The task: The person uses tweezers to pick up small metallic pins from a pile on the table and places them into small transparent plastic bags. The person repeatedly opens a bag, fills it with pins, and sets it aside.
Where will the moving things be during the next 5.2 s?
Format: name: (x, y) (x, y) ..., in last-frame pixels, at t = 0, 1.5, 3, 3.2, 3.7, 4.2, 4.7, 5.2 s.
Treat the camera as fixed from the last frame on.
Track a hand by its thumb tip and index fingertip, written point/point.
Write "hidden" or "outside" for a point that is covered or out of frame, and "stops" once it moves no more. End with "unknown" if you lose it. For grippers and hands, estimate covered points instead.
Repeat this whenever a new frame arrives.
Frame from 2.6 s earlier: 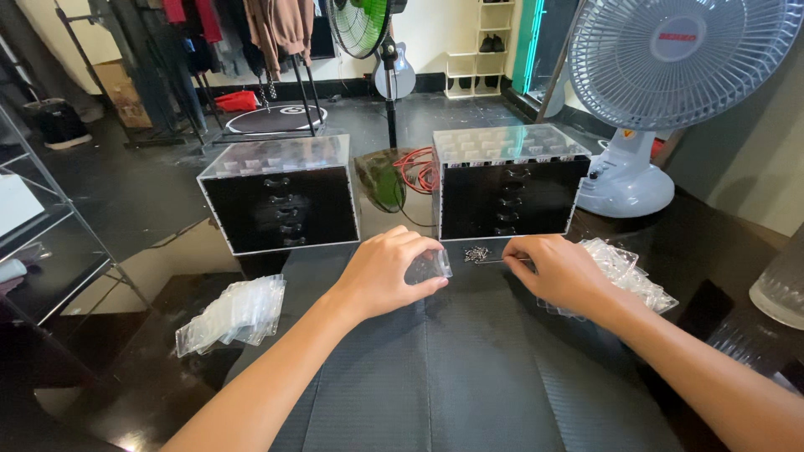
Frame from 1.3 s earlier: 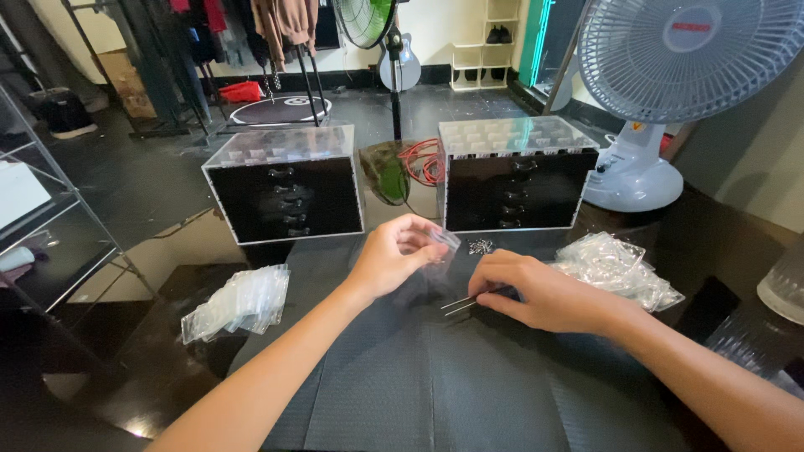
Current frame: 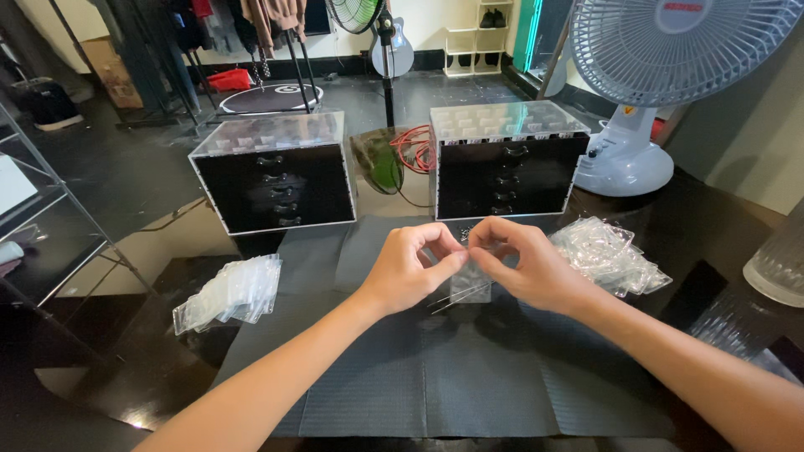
small clear plastic bag: (470, 276) (586, 231) hidden hidden hidden hidden hidden hidden
small clear plastic bag: hidden hidden (350, 242) (438, 254) (450, 252) (450, 276) (449, 251) (456, 263)
left hand: (463, 261)/(462, 261) (390, 193)/(394, 195) (353, 246)/(358, 231) (454, 247)/(454, 238) (465, 254)/(465, 229) (466, 252)/(456, 254) (466, 276)/(462, 227) (480, 281)/(476, 242)
right hand: (473, 255)/(468, 254) (588, 233)/(589, 210) (500, 254)/(502, 261) (480, 249)/(471, 251) (476, 252)/(471, 257) (468, 261)/(468, 270) (470, 258)/(467, 250) (470, 261)/(468, 259)

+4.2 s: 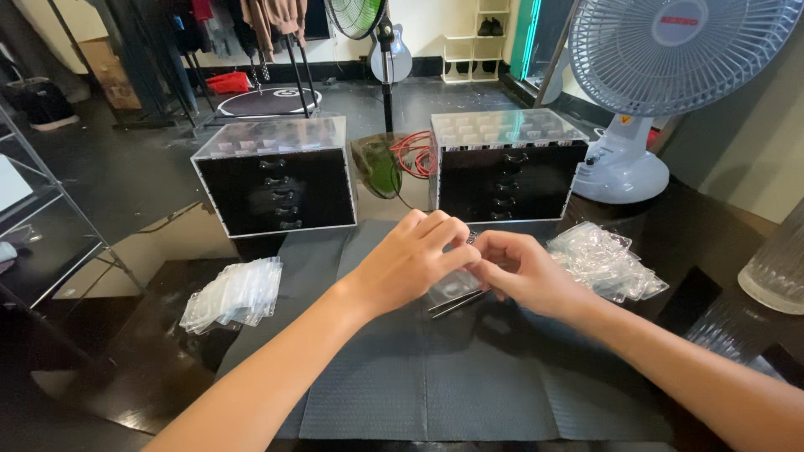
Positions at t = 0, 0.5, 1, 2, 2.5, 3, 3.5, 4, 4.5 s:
metal tweezers: (462, 300) (462, 300) (462, 300) (489, 236) (490, 237) (489, 237) (492, 229) stops
small clear plastic bag: (454, 279) (453, 254) (460, 266) (416, 234) (420, 237) (421, 240) (424, 247) (427, 253) (427, 254)
left hand: (470, 255)/(460, 256) (469, 279)/(467, 230) (483, 284)/(481, 245) (436, 239)/(422, 228) (442, 245)/(427, 235) (440, 248)/(428, 238) (443, 261)/(432, 244) (446, 268)/(434, 246) (443, 270)/(434, 248)
right hand: (471, 264)/(471, 272) (473, 261)/(470, 253) (473, 264)/(470, 262) (504, 243)/(496, 236) (503, 236)/(503, 240) stops

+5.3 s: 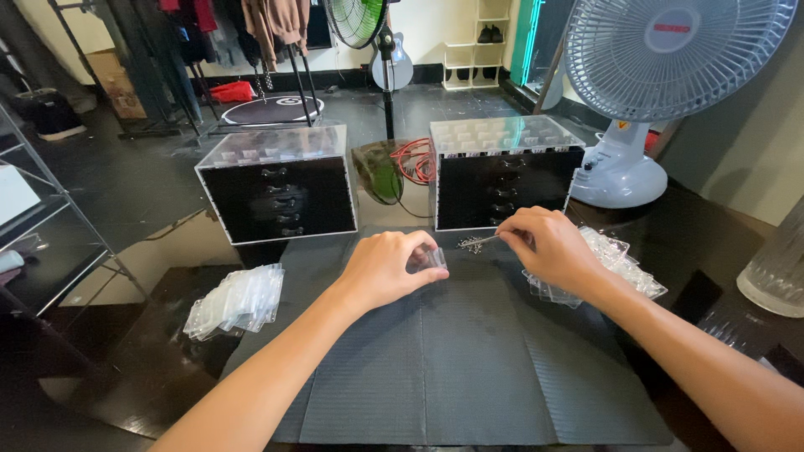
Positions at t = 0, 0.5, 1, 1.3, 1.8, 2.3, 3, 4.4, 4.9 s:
metal tweezers: (494, 237) (471, 250) (459, 298) stops
small clear plastic bag: (426, 260) (431, 259) (420, 232) (454, 266) (459, 272) (465, 275) (465, 271) hidden hidden
small clear plastic bag: hidden hidden hidden hidden hidden hidden hidden (207, 309) (224, 269)
left hand: (443, 275)/(432, 253) (453, 274)/(436, 253) (440, 231)/(430, 240) (482, 295)/(454, 278) (459, 252)/(459, 250) (463, 255)/(462, 254) (462, 254)/(464, 249) (208, 324)/(225, 300) (221, 275)/(222, 271)
right hand: (502, 237)/(501, 241) (483, 247)/(478, 252) (472, 291)/(467, 290) (466, 269)/(458, 256) (473, 258)/(467, 253) (473, 257)/(469, 256) (476, 253)/(474, 252) (524, 257)/(528, 260) (510, 258)/(513, 261)

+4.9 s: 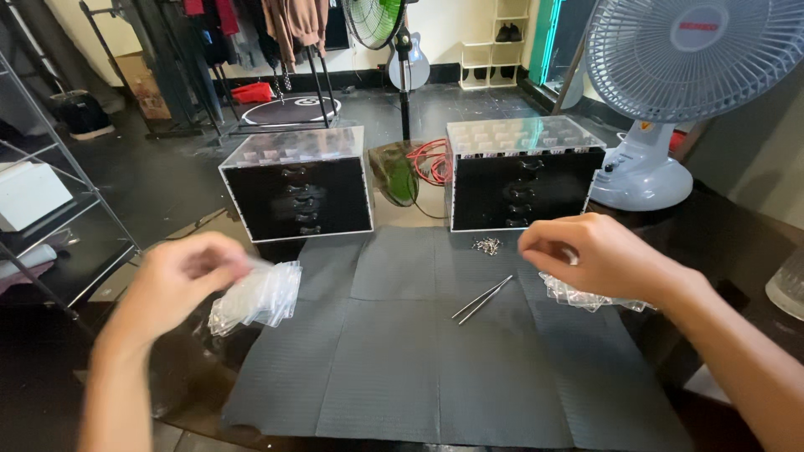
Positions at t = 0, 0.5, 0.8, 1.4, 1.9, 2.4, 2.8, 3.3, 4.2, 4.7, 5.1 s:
metal tweezers: (482, 299) (482, 299) (482, 299) (482, 299) (482, 299) (482, 299) (482, 299) (477, 300) (498, 236) stops
small clear plastic bag: (249, 265) (459, 249) (461, 264) (467, 285) (464, 287) (466, 280) (455, 255) (435, 242) stops
left hand: (246, 271)/(247, 267) (466, 245)/(464, 221) (467, 261)/(471, 239) (473, 271)/(477, 264) (476, 259)/(470, 264) (482, 290)/(464, 267) (470, 277)/(471, 224) (447, 260)/(447, 223) (448, 258)/(446, 231) stops
right hand: (528, 260)/(530, 263) (484, 238)/(476, 244) (481, 254)/(475, 259) (480, 273)/(473, 279) (479, 275)/(474, 273) (479, 262)/(473, 258) (491, 260)/(485, 252) (484, 308)/(484, 300) (503, 239)/(506, 239) (503, 240)/(504, 243) (505, 232)/(508, 237)

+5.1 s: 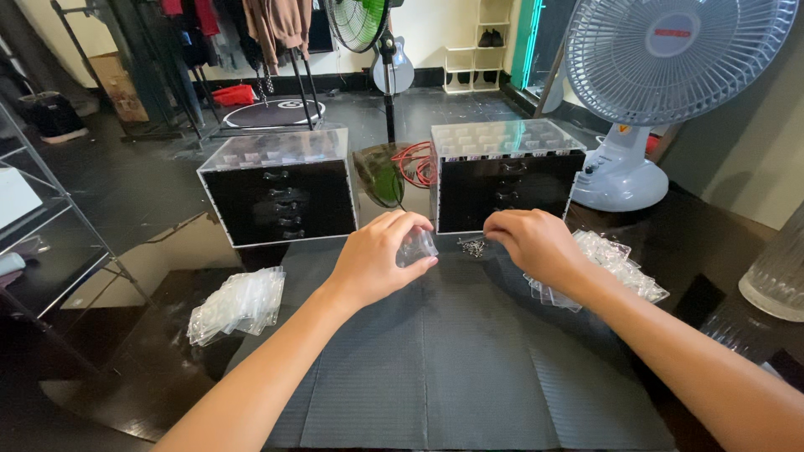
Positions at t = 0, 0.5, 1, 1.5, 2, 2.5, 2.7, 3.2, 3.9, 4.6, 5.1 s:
metal tweezers: (482, 237) (466, 252) (461, 303) (468, 304) stops
small clear plastic bag: (417, 246) (433, 258) (426, 250) (455, 265) (469, 278) (468, 266) (530, 241) (578, 256) hidden hidden hidden
small clear plastic bag: hidden hidden hidden hidden hidden hidden hidden hidden (224, 307) (421, 254) (467, 246)
left hand: (430, 263)/(428, 233) (449, 283)/(445, 239) (445, 271)/(439, 235) (460, 255)/(458, 238) (460, 261)/(458, 258) (452, 250)/(452, 244) (457, 250)/(457, 235) (345, 216)/(345, 211) (229, 306)/(234, 301) (406, 247)/(410, 256) (472, 261)/(469, 255)
right hand: (489, 234)/(492, 238) (473, 250)/(470, 254) (464, 296)/(465, 293) (466, 254)/(460, 246) (468, 258)/(462, 255) (477, 248)/(477, 248) (526, 215)/(529, 222) (581, 244)/(591, 246) (541, 251)/(548, 262) (481, 247)/(469, 271) (480, 246)/(482, 226)

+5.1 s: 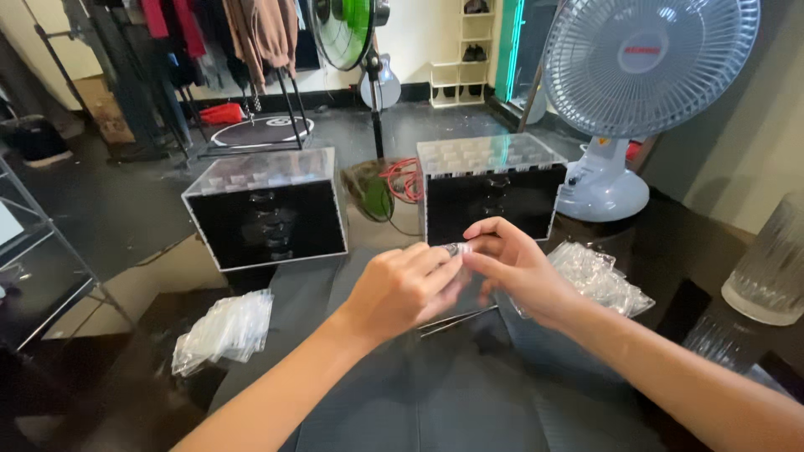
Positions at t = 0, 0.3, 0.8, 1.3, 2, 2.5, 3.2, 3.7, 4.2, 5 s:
metal tweezers: (456, 320) (456, 320) (456, 320) (456, 320) (456, 320) (449, 318) (488, 260) (485, 259) (484, 257) (454, 304)
small clear plastic bag: (452, 259) (443, 283) (436, 294) (440, 289) (429, 269) (400, 259) (400, 261) stops
left hand: (457, 274)/(454, 268) (447, 272)/(449, 263) (435, 271)/(439, 282) (443, 280)/(433, 279) (436, 282)/(443, 250) (409, 267)/(413, 240) (408, 269)/(411, 244) (412, 274)/(413, 249) (413, 278)/(416, 252) (407, 251)/(405, 239)
right hand: (465, 259)/(466, 238) (453, 279)/(452, 269) (448, 281)/(447, 284) (450, 283)/(447, 284) (456, 268)/(453, 266) (455, 321)/(460, 319) (492, 265)/(496, 262) (492, 264)/(495, 263) (495, 261)/(493, 260) (463, 300)/(459, 301)

